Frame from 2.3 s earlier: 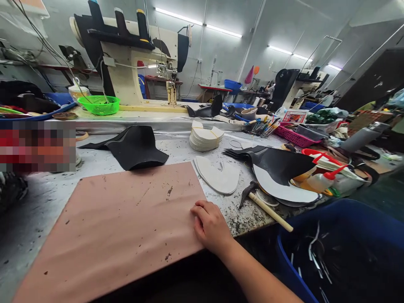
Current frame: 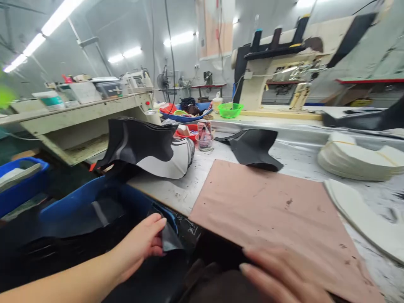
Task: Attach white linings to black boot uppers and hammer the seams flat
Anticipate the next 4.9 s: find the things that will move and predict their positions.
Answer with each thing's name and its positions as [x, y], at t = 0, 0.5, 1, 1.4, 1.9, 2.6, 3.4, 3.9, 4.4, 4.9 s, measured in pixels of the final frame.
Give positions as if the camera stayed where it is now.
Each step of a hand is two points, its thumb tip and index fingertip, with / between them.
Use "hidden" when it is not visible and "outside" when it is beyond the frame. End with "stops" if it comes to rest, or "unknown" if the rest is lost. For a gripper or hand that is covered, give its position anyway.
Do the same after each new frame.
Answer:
hammer with wooden handle: outside outside outside outside [396, 264] [377, 248] [355, 252] [358, 257] [337, 249] [327, 245]
black boot upper: [169, 251] [272, 233] [325, 262] [325, 260] [329, 258] [332, 257] [320, 258] [316, 255] [311, 257] [310, 258]
left hand: [175, 221]/[167, 230] [274, 222]/[285, 219] [311, 267]/[334, 260] [306, 226]/[316, 233] [313, 224]/[322, 238] [317, 226]/[323, 237] [303, 224]/[308, 237] [300, 224]/[310, 235] [296, 224]/[303, 235] [298, 227]/[299, 236]

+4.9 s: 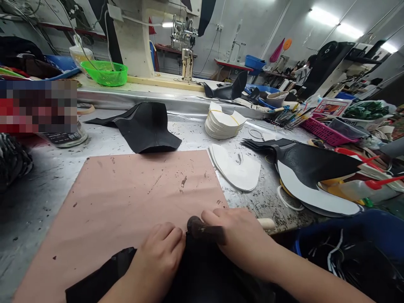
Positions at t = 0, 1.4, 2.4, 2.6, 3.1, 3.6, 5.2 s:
hammer with wooden handle: [208, 231] [183, 241] [147, 255] [155, 246] [132, 268] [130, 266] hidden
black boot upper: [193, 274] [166, 289] outside outside outside outside outside
left hand: [181, 241]/[186, 245] [125, 268]/[133, 265] [108, 283]/[127, 283] [108, 285]/[125, 286] [102, 273]/[111, 278] [91, 290]/[108, 293] outside
right hand: [216, 222]/[211, 230] [195, 233]/[189, 242] [168, 243]/[161, 252] [167, 243]/[160, 251] [161, 250]/[154, 258] [150, 254]/[144, 267] unknown

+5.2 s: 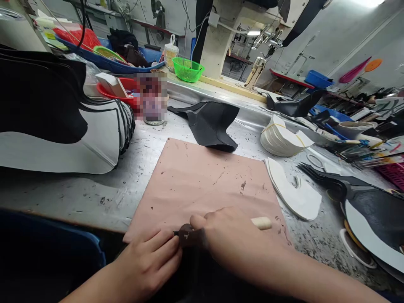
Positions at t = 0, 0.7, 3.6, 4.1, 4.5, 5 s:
hammer with wooden handle: hidden [225, 228] [308, 234] [308, 234] [308, 234] [312, 223]
black boot upper: [208, 278] [210, 277] [218, 122] stops
black boot upper: hidden hidden outside [189, 238] [251, 250] [257, 245]
left hand: [177, 256]/[185, 253] [167, 268]/[183, 255] [174, 266]/[174, 266] [211, 218]/[220, 210] [240, 264]/[251, 237] [252, 222]/[261, 221]

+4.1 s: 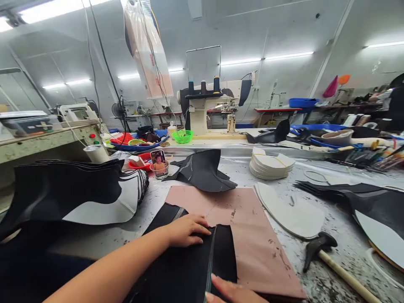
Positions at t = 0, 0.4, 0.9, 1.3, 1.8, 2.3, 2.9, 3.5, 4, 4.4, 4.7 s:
hammer with wooden handle: [331, 263] [331, 263] [327, 249] [310, 250] [296, 252] [291, 245] [283, 251] [276, 255] [272, 253] [275, 254] [254, 248]
black boot upper: [186, 261] [237, 270] [250, 271] [254, 270] [255, 262] [260, 263] [255, 264] [253, 266] [248, 265] stops
left hand: [202, 243]/[211, 237] [227, 284]/[236, 258] [244, 247]/[252, 245] [247, 244]/[255, 242] [251, 237]/[255, 250] [253, 241]/[259, 251] [249, 236]/[253, 246] [246, 237]/[251, 247] [243, 239]/[248, 249] [234, 251]/[246, 255] [236, 250]/[246, 254]

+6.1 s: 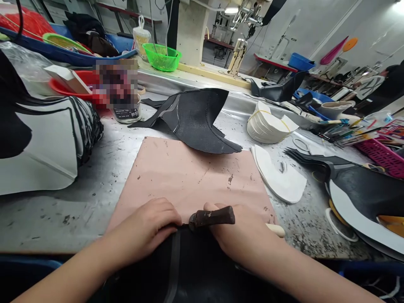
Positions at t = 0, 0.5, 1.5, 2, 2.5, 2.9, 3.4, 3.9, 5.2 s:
hammer with wooden handle: [213, 217] [218, 220] [203, 225] [208, 217] [191, 228] [187, 231] [172, 226] [173, 226] [213, 232]
black boot upper: [193, 268] [196, 267] [195, 270] [197, 269] [195, 272] [196, 277] [193, 276] [195, 278] [201, 270]
left hand: [176, 224]/[182, 231] [173, 232]/[182, 237] [161, 235]/[173, 239] [156, 231]/[168, 237] [150, 230]/[164, 237] [151, 237]/[161, 241] [137, 260]/[158, 253] [134, 263]/[156, 254] [131, 263]/[153, 257]
right hand: [218, 221]/[210, 226] [214, 219]/[208, 228] [202, 221]/[196, 229] [200, 220]/[194, 226] [195, 222]/[189, 229] [193, 224]/[187, 228] [185, 224]/[175, 223] [181, 223]/[173, 226] [212, 229]/[205, 235]

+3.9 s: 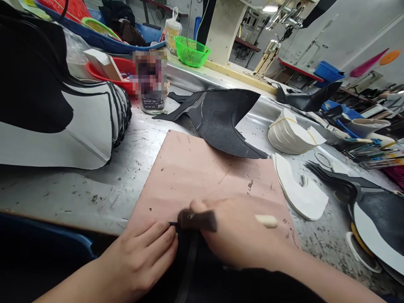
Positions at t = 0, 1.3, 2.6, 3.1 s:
hammer with wooden handle: [199, 221] [237, 234] hidden hidden
black boot upper: [205, 274] [211, 268] [231, 114] [231, 114]
left hand: [166, 251]/[182, 245] [162, 250]/[180, 247] outside unknown
right hand: [208, 219]/[199, 220] [236, 230]/[228, 235] unknown

